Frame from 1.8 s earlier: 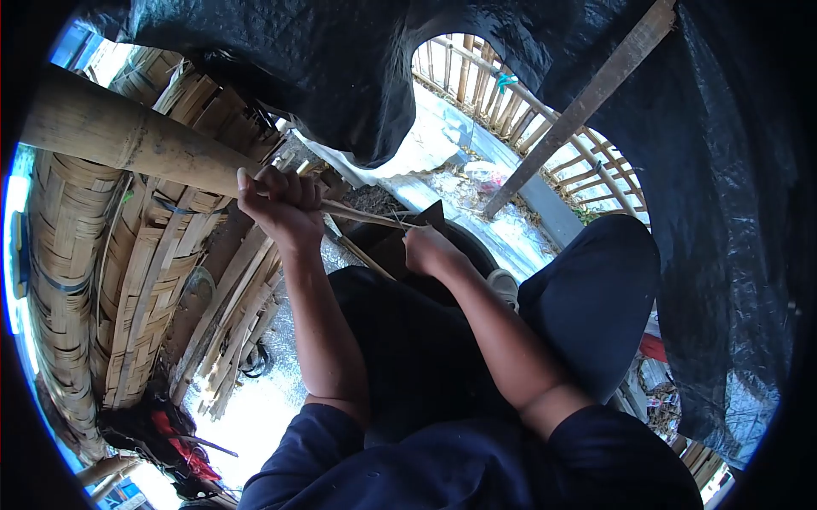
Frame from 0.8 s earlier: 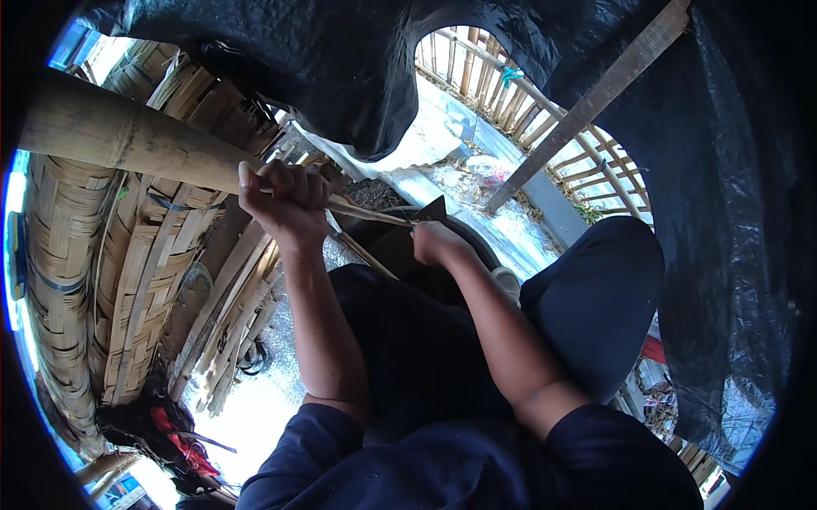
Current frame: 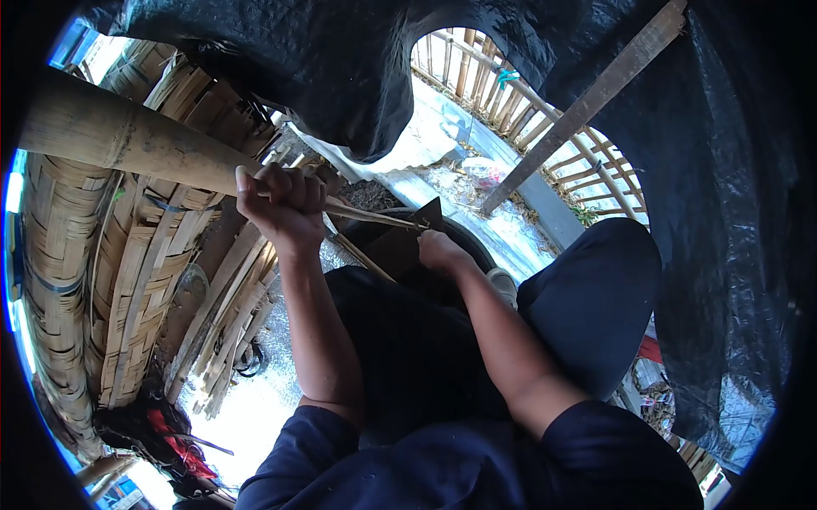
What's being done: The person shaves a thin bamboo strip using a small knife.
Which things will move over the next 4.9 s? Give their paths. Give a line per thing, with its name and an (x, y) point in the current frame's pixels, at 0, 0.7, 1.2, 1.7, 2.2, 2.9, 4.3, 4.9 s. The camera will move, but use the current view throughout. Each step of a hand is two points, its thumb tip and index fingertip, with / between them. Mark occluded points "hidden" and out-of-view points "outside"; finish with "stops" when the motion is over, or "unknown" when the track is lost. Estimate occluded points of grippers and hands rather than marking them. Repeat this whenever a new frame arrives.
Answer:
thin bamboo strip: (342, 210) (320, 210) stops
small knife with blue handle: (420, 228) (422, 237) (395, 225) (404, 223) (376, 223) (392, 230) (411, 228) (382, 220)
left hand: (234, 170)/(274, 199) (209, 183)/(236, 203) (207, 185)/(235, 197) (204, 191)/(233, 206) (207, 186)/(236, 200) stops
right hand: (425, 249)/(423, 257) (419, 244)/(422, 253) (397, 230)/(403, 237) (404, 232)/(408, 240) (377, 230)/(382, 236) (393, 236)/(398, 241) (413, 234)/(414, 242) (390, 231)/(390, 236)

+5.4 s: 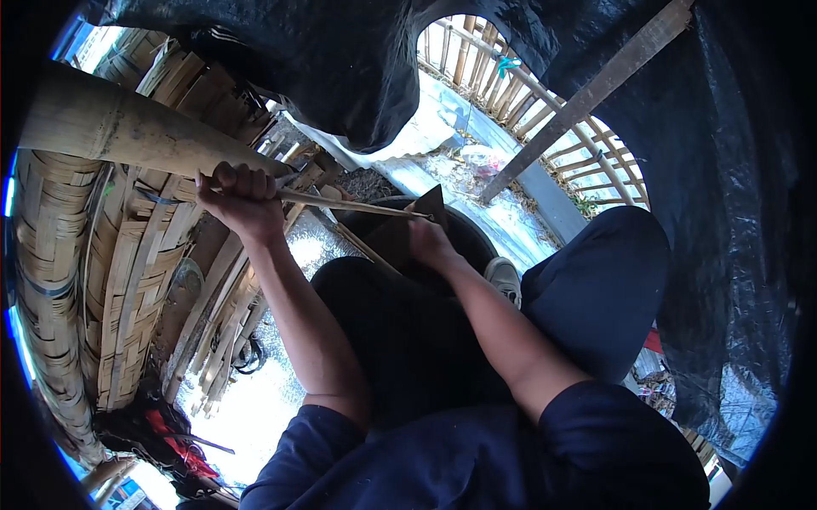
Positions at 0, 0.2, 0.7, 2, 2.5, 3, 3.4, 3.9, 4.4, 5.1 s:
thin bamboo strip: (317, 201) (318, 199) (314, 199) (320, 190) (323, 189) (333, 193) (339, 196) (322, 194) (368, 196) (391, 210)
small knife with blue handle: (411, 217) (403, 214) (393, 212) (418, 202) (343, 195) (360, 199) (361, 194) (369, 204) (400, 198) (436, 201)
left hand: (196, 176)/(230, 187) (200, 170)/(233, 184) (197, 173)/(230, 183) (204, 168)/(242, 177) (214, 173)/(257, 190) (227, 178)/(273, 199) (228, 181)/(278, 204) (216, 182)/(262, 201) (264, 168)/(311, 204) (323, 171)/(382, 148)
right hand: (406, 223)/(408, 229) (404, 218)/(409, 229) (394, 218)/(397, 228) (423, 209)/(421, 217) (349, 208)/(357, 216) (365, 211)/(375, 220) (377, 219)/(377, 220) (376, 214)/(387, 225) (407, 213)/(419, 223) (456, 221)/(464, 214)

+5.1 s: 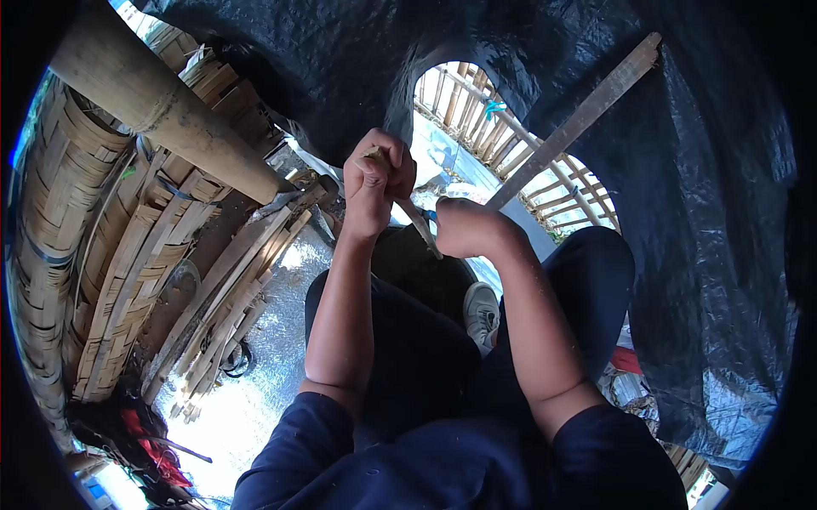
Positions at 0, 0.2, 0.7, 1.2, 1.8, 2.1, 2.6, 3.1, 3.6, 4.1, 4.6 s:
thin bamboo strip: (403, 203) (395, 213) (408, 225) (416, 221) (395, 211) (388, 207) (393, 207) (408, 226) (380, 196) (364, 196) (368, 181)
small knife with blue handle: (429, 214) (436, 205) (425, 212) (424, 210) (410, 217) (406, 220) (402, 216) (407, 219) (399, 207) (387, 207) (426, 183)
left hand: (363, 166)/(398, 161) (386, 172)/(410, 165) (387, 151)/(412, 181) (402, 154)/(417, 178) (354, 149)/(385, 180) (346, 150)/(375, 179) (342, 148)/(378, 177) (368, 160)/(395, 190) (320, 147)/(362, 167) (297, 153)/(331, 177) (326, 143)/(359, 117)
right hand: (445, 230)/(451, 227) (459, 228)/(455, 218) (431, 220)/(435, 228) (428, 226)/(432, 231) (414, 227)/(422, 236) (411, 230)/(418, 236) (412, 236)/(417, 241) (405, 235)/(414, 238) (404, 212)/(410, 226) (395, 206)/(400, 244) (393, 193)/(409, 198)

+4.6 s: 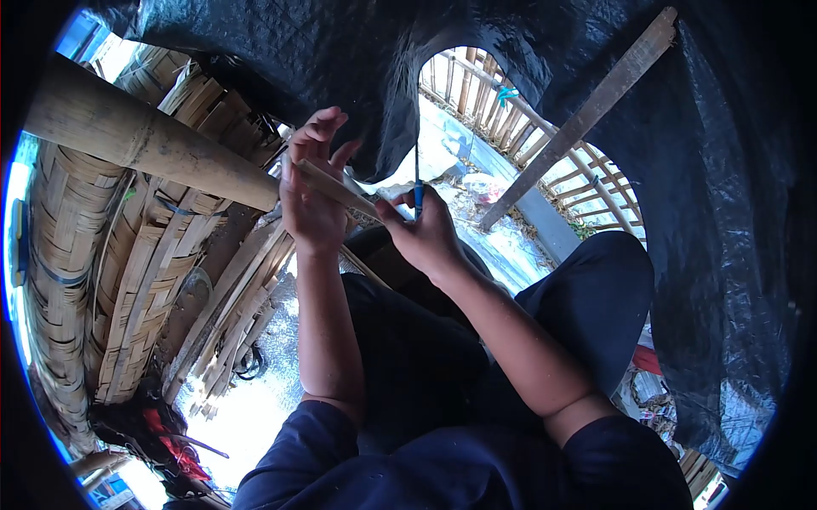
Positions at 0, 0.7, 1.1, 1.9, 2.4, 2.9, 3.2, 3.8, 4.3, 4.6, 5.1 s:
thin bamboo strip: (347, 196) (360, 204) (352, 208) (354, 204) (389, 219) (403, 251) (397, 237) (357, 212) (375, 223) (356, 213) (334, 212)
small knife with blue handle: (419, 189) (394, 190) (389, 230) (390, 229) (415, 216) (413, 219) (412, 221) (389, 217) (407, 226) (397, 225) (381, 227)
left hand: (286, 167)/(325, 131) (286, 180)/(336, 177) (267, 168)/(312, 199) (278, 175)/(324, 176) (333, 164)/(371, 183) (378, 182)/(401, 195) (351, 169)/(383, 189) (282, 168)/(326, 179) (312, 170)/(352, 191) (277, 185)/(326, 189) (235, 190)/(284, 198)
right hand: (382, 203)/(402, 206) (406, 196)/(401, 225) (389, 243)/(400, 259) (398, 258)/(401, 253) (426, 232)/(432, 234) (432, 235)/(431, 236) (428, 244)/(429, 243) (404, 238)/(410, 239) (424, 245)/(425, 248) (401, 238)/(410, 245) (385, 236)/(387, 240)

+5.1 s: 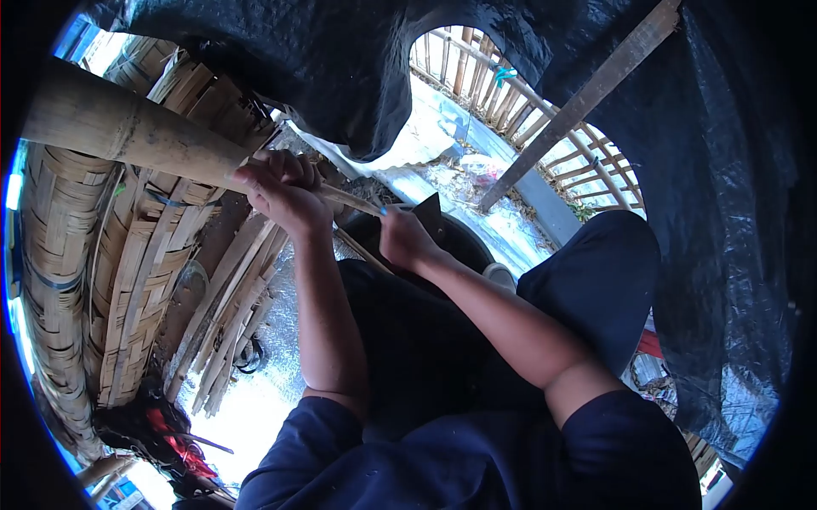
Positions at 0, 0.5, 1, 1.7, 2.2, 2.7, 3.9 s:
thin bamboo strip: (334, 194) (323, 195) (328, 230) (373, 253) (347, 193) (346, 174) (351, 202)
small knife with blue handle: (382, 209) (401, 224) (394, 224) (258, 177) (386, 34) (445, 176) (444, 193)
left hand: (227, 174)/(279, 181) (222, 169)/(269, 167) (237, 215)/(282, 204) (327, 204)/(324, 159) (289, 163)/(313, 150) (274, 181)/(287, 177) (249, 205)/(269, 214)
right hand: (386, 219)/(388, 223) (392, 231)/(398, 232) (392, 238)/(400, 236) (275, 222)/(289, 190) (383, 76)/(412, 66) (447, 177)/(457, 193) (446, 204)/(442, 195)

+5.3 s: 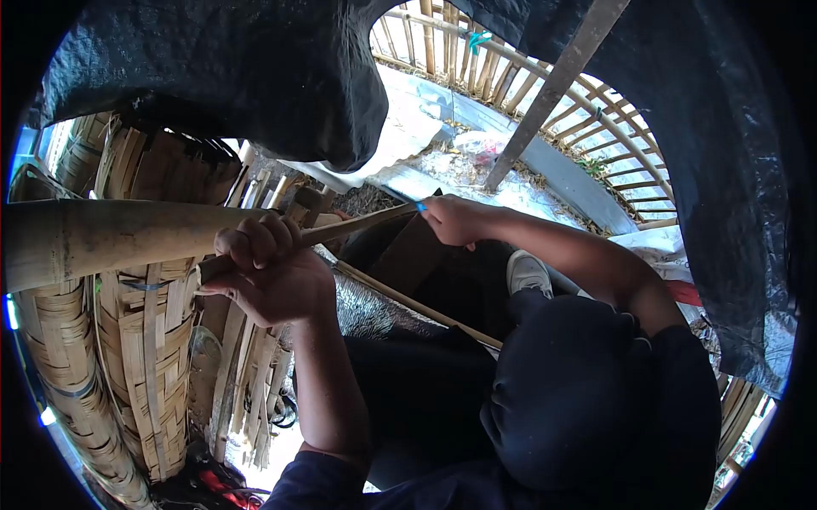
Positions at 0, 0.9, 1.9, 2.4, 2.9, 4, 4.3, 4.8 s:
thin bamboo strip: (322, 235) (316, 234) (314, 227) (345, 229) (326, 227) (318, 224) (311, 224) (326, 227)
small knife with blue handle: (420, 208) (406, 205) (402, 205) (393, 200) (410, 203) (395, 202) (412, 205) (422, 212)
left hand: (195, 296)/(252, 264) (192, 286)/(254, 255) (185, 272)/(250, 246) (207, 290)/(284, 256) (191, 276)/(257, 249) (186, 272)/(249, 242) (182, 268)/(241, 246) (189, 278)/(253, 251)
right hand: (426, 214)/(437, 220) (417, 205)/(431, 216) (416, 207)/(436, 218) (410, 207)/(432, 215) (454, 216)/(459, 218) (441, 217)/(446, 222) (461, 220)/(469, 224) (462, 228)/(462, 228)

